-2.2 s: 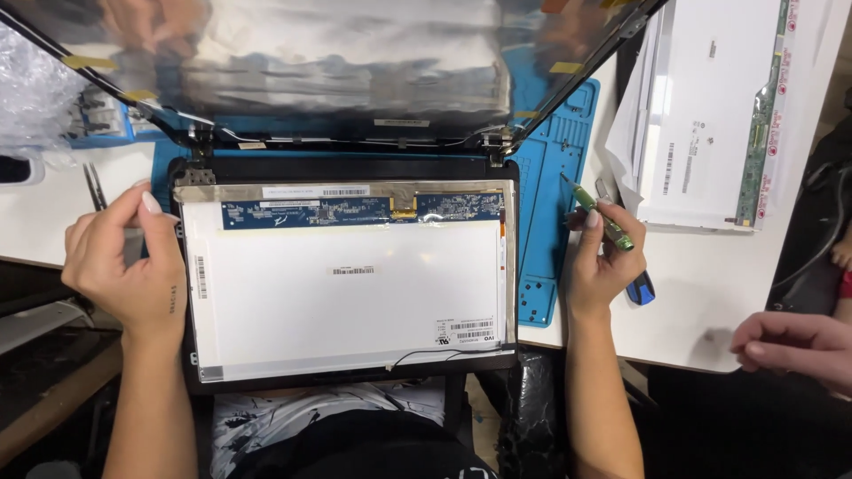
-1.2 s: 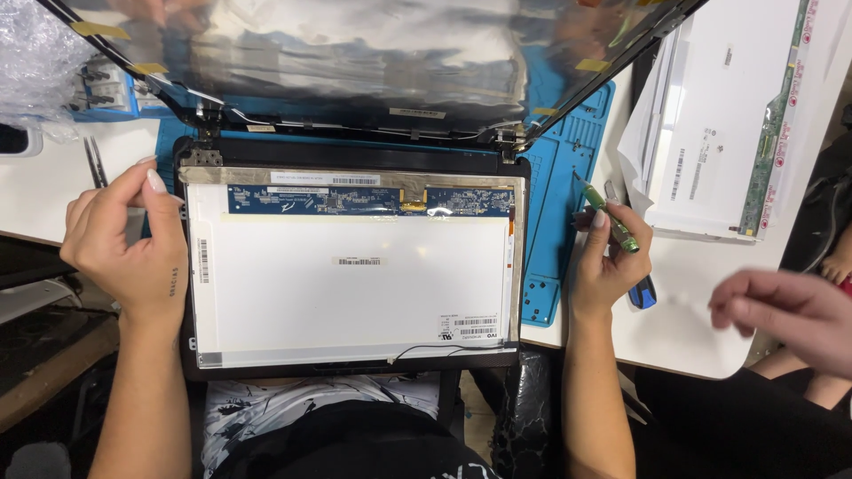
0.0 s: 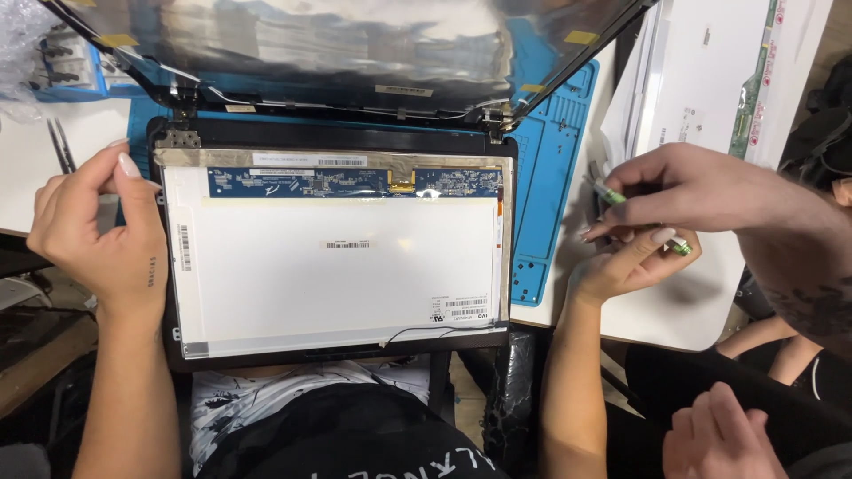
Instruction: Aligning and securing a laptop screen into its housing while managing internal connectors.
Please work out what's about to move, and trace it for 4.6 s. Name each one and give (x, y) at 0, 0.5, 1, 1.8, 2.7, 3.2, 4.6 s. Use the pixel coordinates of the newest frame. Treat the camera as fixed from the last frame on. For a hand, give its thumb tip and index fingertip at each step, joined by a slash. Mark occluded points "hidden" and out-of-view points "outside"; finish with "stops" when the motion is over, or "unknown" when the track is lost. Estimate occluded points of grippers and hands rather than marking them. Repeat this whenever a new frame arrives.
green precision screwdriver: (639, 216) (785, 209) hidden hidden hidden hidden hidden
white-backed LCD panel with blue circuit board: (341, 253) (341, 253) (341, 253) (334, 249) (241, 297) (166, 333) (163, 287)
left hand: (116, 162)/(125, 151) (115, 162)/(123, 149) (97, 191)/(113, 178) (137, 286)/(120, 258) (120, 354)/(164, 316) (167, 370)/(122, 348) (156, 332)/(152, 344)
right hand: (668, 235)/(664, 228) (680, 244)/(640, 229) (657, 249)/(615, 250) (515, 307)/(508, 289) (213, 467)/(269, 410) (168, 388)/(155, 376) (183, 360)/(177, 312)

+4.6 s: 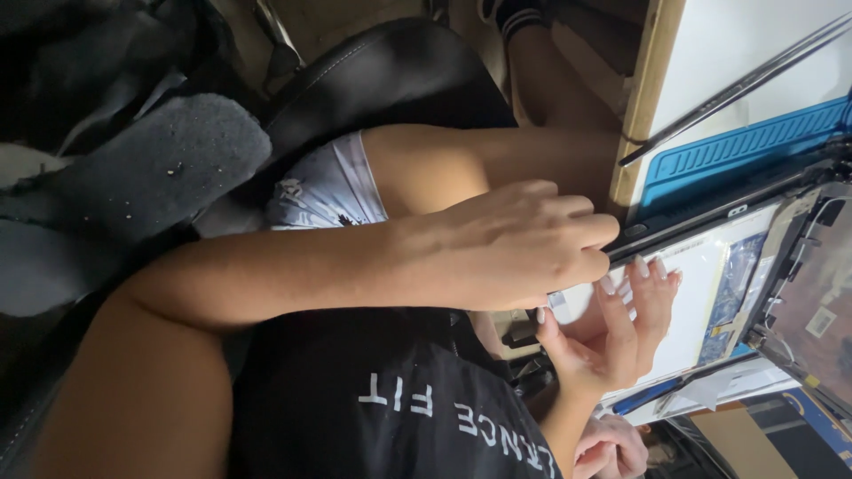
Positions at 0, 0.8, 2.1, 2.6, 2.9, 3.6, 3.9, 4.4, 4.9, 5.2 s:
white-backed LCD panel with blue circuit board: (672, 306) (670, 311) (679, 311) (684, 314) (689, 318) (686, 318) (680, 317) (679, 312) (686, 319) (695, 329)
left hand: (567, 270)/(550, 271) (564, 242)/(527, 271) (570, 241)/(536, 276) (570, 244)/(543, 275) (572, 245)/(547, 277) (567, 254)/(546, 281) (567, 250)/(535, 280) (567, 254)/(531, 281) (563, 254)/(534, 285) (560, 259)/(538, 291)
right hand: (547, 309)/(602, 284) (546, 310)/(595, 288) (545, 308)/(593, 288) (543, 304)/(591, 288) (542, 303)/(591, 286) (545, 306)/(583, 288) (543, 310)/(586, 289) (544, 313)/(585, 287) (543, 311)/(591, 285) (542, 306)/(591, 282)

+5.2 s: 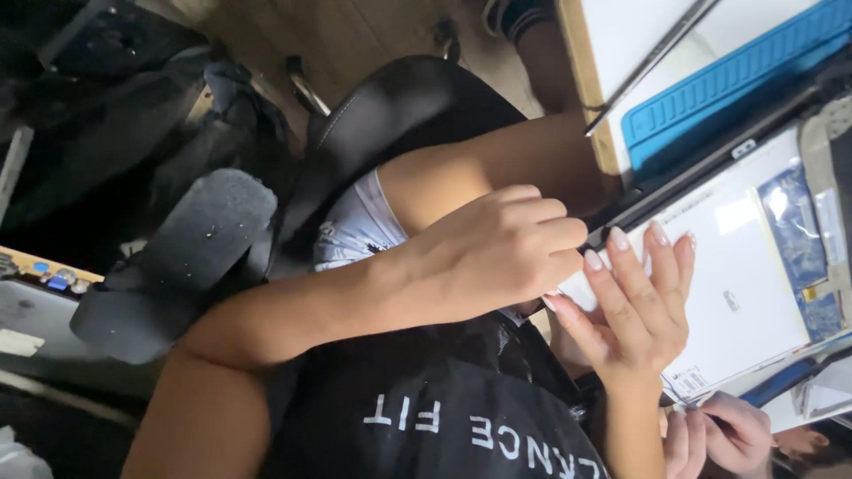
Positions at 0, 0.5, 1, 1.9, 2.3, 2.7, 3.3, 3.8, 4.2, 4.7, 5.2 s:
metal tweezers: (652, 64) (652, 64) (652, 64) (652, 64) (652, 64) (652, 64) (652, 64) (652, 64) (652, 64) (652, 64) (685, 19)
white-backed LCD panel with blue circuit board: (719, 290) (720, 302) (725, 298) (735, 292) (739, 303) (718, 319) (616, 297) (694, 356) (746, 336) (774, 317) (785, 318)
left hand: (545, 243)/(522, 278) (556, 238)/(534, 276) (550, 274)/(529, 292) (550, 274)/(542, 286) (547, 266)/(541, 283) (541, 287)/(543, 288) (534, 276)/(550, 282) (539, 295)/(543, 299) (553, 289)/(542, 307) (636, 207)/(640, 235) (677, 116)/(693, 81)
right hand: (556, 296)/(594, 260) (558, 299)/(594, 263) (557, 299)/(593, 257) (556, 298)/(594, 260) (557, 297)/(596, 260) (594, 304)/(594, 262) (601, 298)/(598, 252) (554, 305)/(595, 262) (562, 299)/(593, 264) (568, 295)/(598, 268) (573, 300)/(598, 264)

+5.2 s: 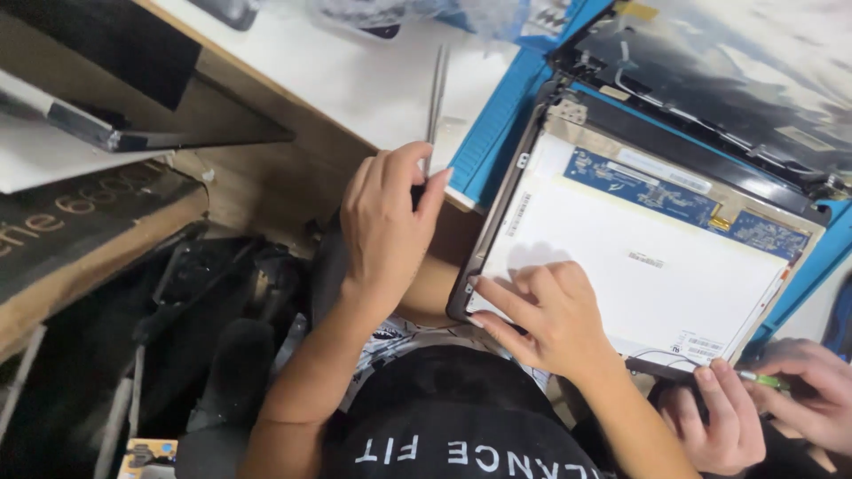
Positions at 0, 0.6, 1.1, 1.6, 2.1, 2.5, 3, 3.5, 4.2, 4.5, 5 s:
white-backed LCD panel with blue circuit board: (639, 261) (654, 272) (662, 269) (656, 269) (632, 276) (602, 273) (587, 274) (625, 275) (662, 278) stops
left hand: (444, 171)/(426, 154) (480, 149)/(491, 137) (525, 164)/(572, 139) (516, 235)/(525, 212) (454, 310)/(456, 302) (442, 306)/(453, 310) (442, 306)/(446, 315) (461, 313)/(458, 320) (470, 305)/(482, 281) (477, 307)/(483, 295) (475, 307)/(481, 300)
right hand: (477, 317)/(474, 283) (480, 319)/(478, 281) (490, 320)/(491, 283) (483, 321)/(484, 284) (474, 320)/(475, 283) (467, 318)/(471, 280) (470, 319)/(469, 280) (474, 323)/(473, 284) (489, 331)/(485, 289) (502, 328)/(500, 290) (498, 328)/(499, 291)

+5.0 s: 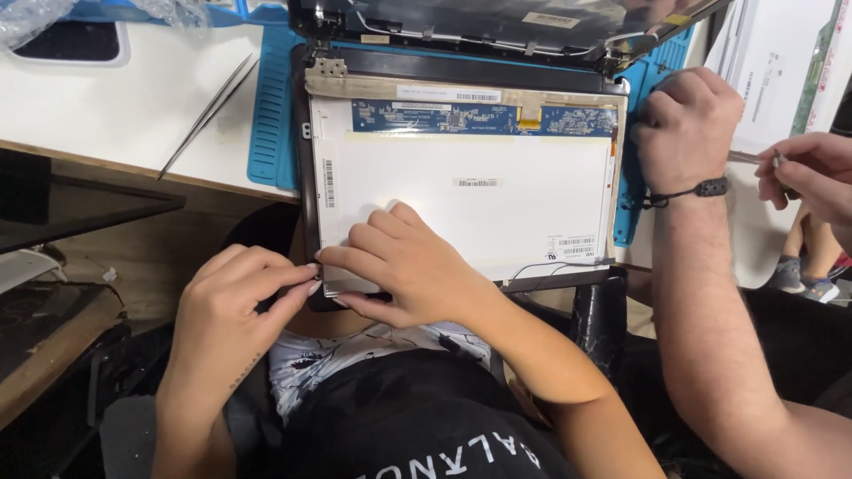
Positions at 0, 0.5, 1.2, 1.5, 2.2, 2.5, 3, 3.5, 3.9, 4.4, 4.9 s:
right hand: (337, 294)/(324, 258) (339, 294)/(327, 257) (342, 290)/(328, 255) (342, 289)/(329, 255) (341, 291)/(329, 255) (341, 291)/(327, 255) (341, 292)/(330, 255) (341, 300)/(327, 256) (458, 180)/(456, 130) (482, 178)/(508, 112) (474, 188)/(478, 117)

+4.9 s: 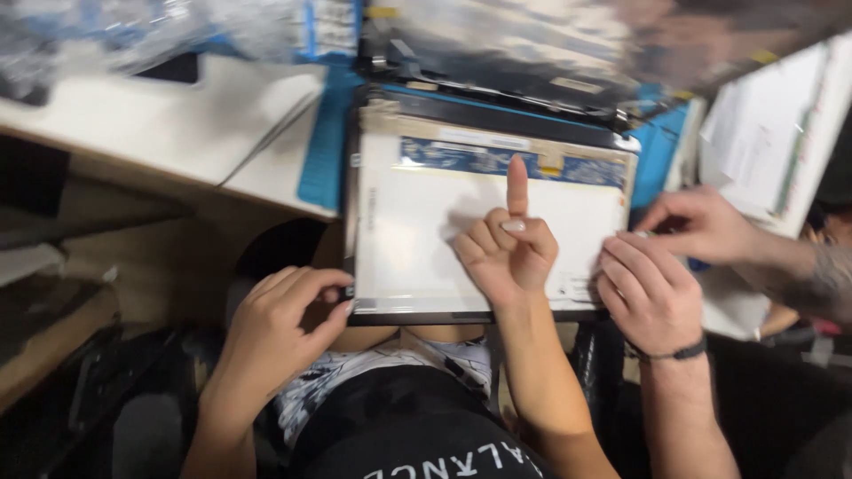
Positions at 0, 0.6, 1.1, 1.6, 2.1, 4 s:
white-backed LCD panel with blue circuit board: (490, 226) (486, 225) (489, 226) (498, 224) (493, 226) (491, 204)
left hand: (343, 303)/(348, 286) (345, 308)/(345, 285) (345, 302)/(346, 296) (353, 291)/(347, 292) (348, 304)/(347, 306) unknown
right hand: (505, 226)/(516, 165) (365, 325)/(357, 270) (370, 316)/(360, 274) (363, 314)/(354, 276) (370, 306)/(369, 278) (358, 308)/(355, 276)

